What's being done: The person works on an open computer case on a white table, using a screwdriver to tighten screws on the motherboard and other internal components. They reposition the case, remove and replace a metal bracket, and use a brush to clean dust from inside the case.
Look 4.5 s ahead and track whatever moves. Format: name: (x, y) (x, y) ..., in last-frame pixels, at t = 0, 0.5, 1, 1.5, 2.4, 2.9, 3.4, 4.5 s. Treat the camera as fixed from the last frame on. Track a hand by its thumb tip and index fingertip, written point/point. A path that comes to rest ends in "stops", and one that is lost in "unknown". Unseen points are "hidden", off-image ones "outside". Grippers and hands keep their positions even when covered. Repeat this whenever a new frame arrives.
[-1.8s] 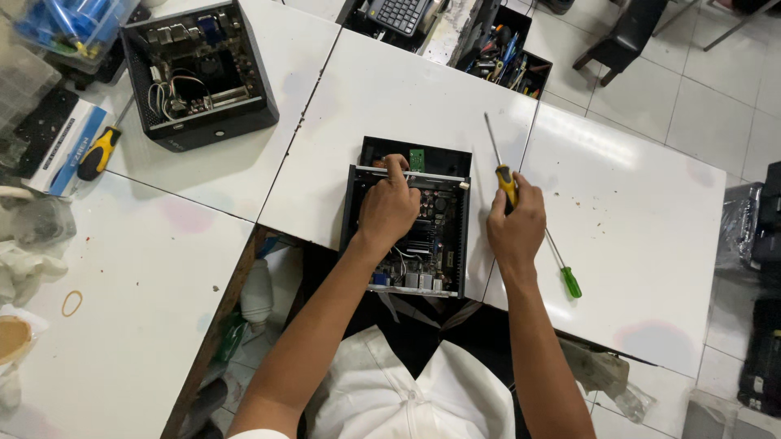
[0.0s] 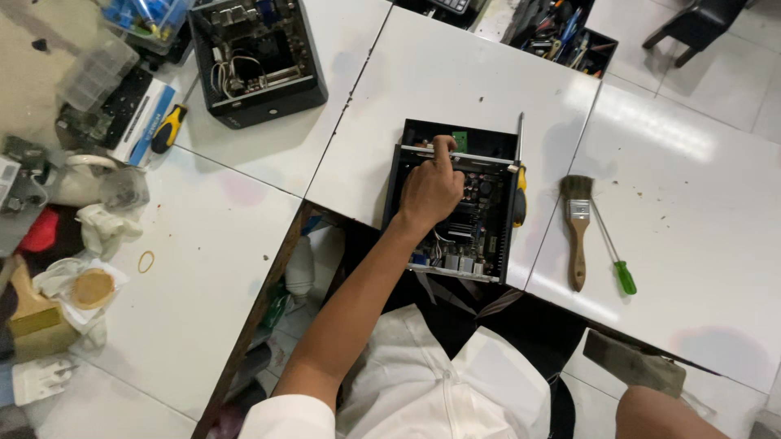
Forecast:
black case front panel: (460, 139) (460, 139) (454, 138) (449, 144) (444, 143) stops
left hand: (454, 177)/(453, 150) (449, 174)/(452, 157) (451, 190)/(448, 182) (444, 162)/(443, 155) (405, 135)/(416, 125) (406, 138)/(414, 130) (404, 139)/(412, 130) (389, 146)/(406, 138)
right hand: (724, 285)/(758, 218) (498, 146)/(522, 110) (475, 173)/(485, 124) (479, 167)/(475, 143) (473, 151)/(472, 135) (474, 155)/(469, 138) (465, 157)/(469, 140) (481, 148)/(473, 142)

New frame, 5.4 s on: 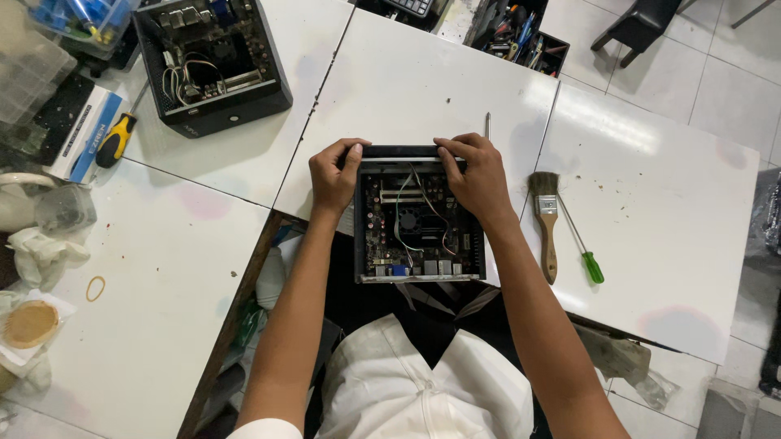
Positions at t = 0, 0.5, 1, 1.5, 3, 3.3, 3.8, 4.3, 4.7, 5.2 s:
open black mini computer case: (420, 221) (419, 222) (418, 222) (418, 223) (411, 218) (392, 195) stops
black case front panel: (406, 151) (402, 152) (400, 153) (398, 154) (386, 155) (358, 131) stops
yellow and black screwdriver: (487, 127) (487, 127) (487, 127) (487, 127) (488, 163) (515, 109) (500, 52) (498, 57) (494, 59) (506, 54)
left hand: (357, 145)/(370, 147) (354, 149)/(370, 145) (353, 152)/(367, 149) (356, 156)/(367, 152) (399, 164)/(398, 157) (374, 139)/(377, 134) (377, 142)/(376, 137) (382, 144)/(377, 135) (381, 144)/(378, 136) (377, 142)/(378, 125)
right hand: (440, 151)/(433, 141) (430, 158)/(430, 143) (426, 164)/(429, 144) (425, 164)/(430, 146) (486, 181)/(497, 163) (520, 109)/(550, 91) (503, 37)/(525, 10) (501, 43)/(522, 16) (497, 45)/(517, 17) (510, 39)/(535, 10)

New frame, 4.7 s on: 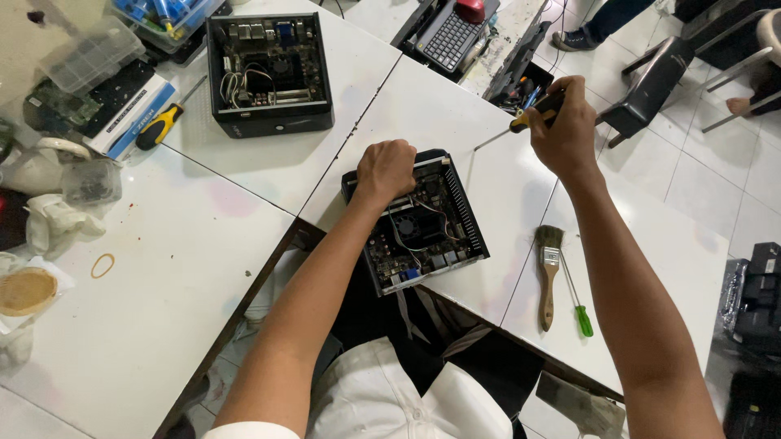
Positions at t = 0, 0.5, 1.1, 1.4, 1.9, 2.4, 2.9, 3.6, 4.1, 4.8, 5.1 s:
yellow and black screwdriver: (521, 122) (534, 120) (561, 130) (559, 129) (565, 130) (563, 134) (569, 137) (563, 160) (493, 261) (484, 250) (504, 239)
left hand: (406, 175)/(405, 168) (403, 173)/(407, 159) (418, 170)/(413, 149) (463, 162)/(450, 131) (468, 149)/(464, 139) (462, 151)/(459, 139) (458, 149)/(457, 139) (461, 166)/(461, 153) (461, 212)/(470, 198) (477, 169)/(485, 169) (492, 155)/(480, 121)
right hand: (529, 111)/(551, 92) (542, 109)/(569, 91) (578, 118)/(613, 101) (584, 118)/(624, 102) (590, 115)/(641, 103) (594, 112)/(646, 105) (596, 116)/(650, 111) (583, 142)/(609, 149) (506, 274)/(486, 264) (491, 265)/(472, 258) (511, 255)/(492, 246)

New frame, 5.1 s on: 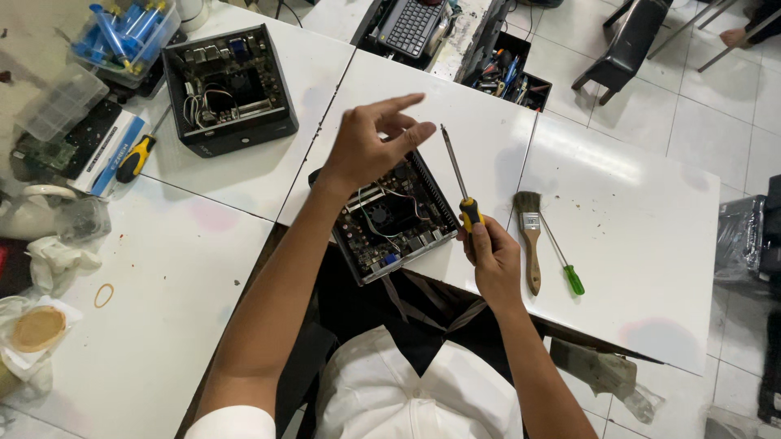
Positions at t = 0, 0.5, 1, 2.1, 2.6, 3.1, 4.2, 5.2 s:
open black mini computer case: (387, 215) (387, 213) (385, 211) (387, 214) (389, 213) (397, 213) (390, 215) (407, 229)
black case front panel: (359, 159) (360, 156) (360, 154) (362, 159) (361, 157) (364, 157) (361, 159) (370, 174)
yellow and black screwdriver: (469, 210) (461, 210) (439, 202) (432, 198) (434, 199) (483, 204) (453, 195) (419, 136)
small dark screw: (442, 126) (417, 143) hidden hidden hidden hidden hidden hidden
left hand: (431, 129)/(419, 99) (368, 165)/(372, 154) (375, 161)/(372, 153) (380, 163)/(373, 154) (380, 164)/(374, 154) (377, 162)/(374, 154) (373, 165)/(371, 159) (381, 175)/(374, 170)
right hand: (478, 224)/(461, 219) (462, 218)/(467, 215) (437, 214)/(449, 206) (431, 208)/(444, 200) (433, 210)/(446, 201) (485, 217)/(492, 209) (456, 207)/(464, 193) (428, 148)/(424, 126)

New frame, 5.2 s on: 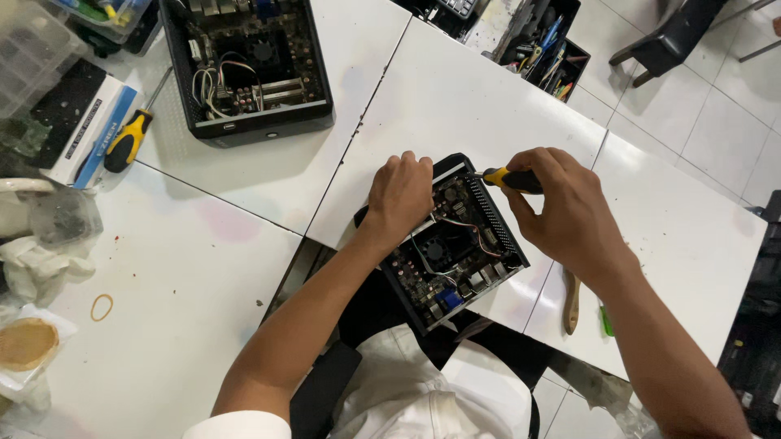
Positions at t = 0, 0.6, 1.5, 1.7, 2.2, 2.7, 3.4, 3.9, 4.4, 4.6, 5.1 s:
open black mini computer case: (444, 246) (455, 245) (497, 238) (511, 249) (533, 221) (519, 228) (513, 211) (497, 217) (479, 225) (475, 222) (459, 234)
black case front panel: (412, 183) (416, 183) (417, 222) (420, 222) (453, 189) (436, 195) (436, 176) (428, 175) (422, 180) (421, 177) (437, 173)
yellow and black screwdriver: (500, 177) (521, 160) (697, 204) (704, 207) (732, 249) (729, 298) (523, 285) (514, 288) (508, 290) (510, 293) (514, 296)
left hand: (425, 185)/(417, 178) (422, 184)/(414, 181) (443, 198)/(429, 220) (446, 197)/(440, 196) (452, 197)/(444, 160) (432, 211)/(436, 170) (464, 163)/(451, 133) (449, 171)/(446, 143) (442, 180)/(442, 160) (440, 177)/(436, 158) (453, 177)/(450, 168)
right hand: (509, 192)/(510, 168) (533, 177)/(547, 144) (754, 239)/(770, 208) (763, 245)/(776, 215) outside (765, 332)/outside (526, 294)/(544, 286) (521, 297)/(534, 289) (520, 299)/(532, 288) (522, 301)/(533, 291) (522, 307)/(537, 301)

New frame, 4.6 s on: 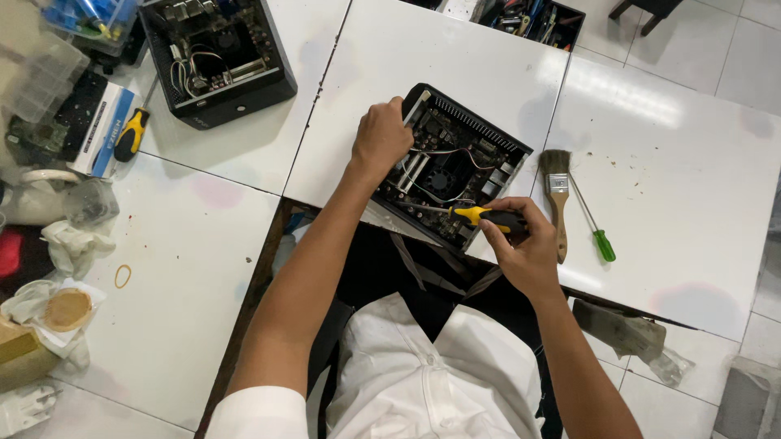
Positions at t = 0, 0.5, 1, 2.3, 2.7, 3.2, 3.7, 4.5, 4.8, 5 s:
black case front panel: (387, 133) (399, 124) (422, 125) (418, 117) (419, 116) (419, 116) (420, 119) (420, 112) stops
yellow and black screwdriver: (470, 215) (465, 210) (444, 184) (438, 188) (436, 189) (447, 190) (438, 193) (445, 191) (440, 192) (438, 191)
left hand: (404, 129)/(399, 113) (415, 126)/(411, 118) (440, 129)/(439, 122) (433, 132)/(433, 102) (438, 125)/(435, 101) (434, 126)/(430, 100) (433, 128)/(431, 107) (443, 117)/(429, 99) (444, 111)/(428, 100) (443, 105)/(427, 94)
right hand: (483, 220)/(493, 209) (476, 221)/(489, 210) (450, 197)/(463, 185) (444, 198)/(455, 185) (442, 200)/(453, 187) (454, 200)/(465, 189) (446, 202)/(455, 192) (452, 201)/(465, 190) (445, 203)/(458, 192) (444, 203)/(455, 192)

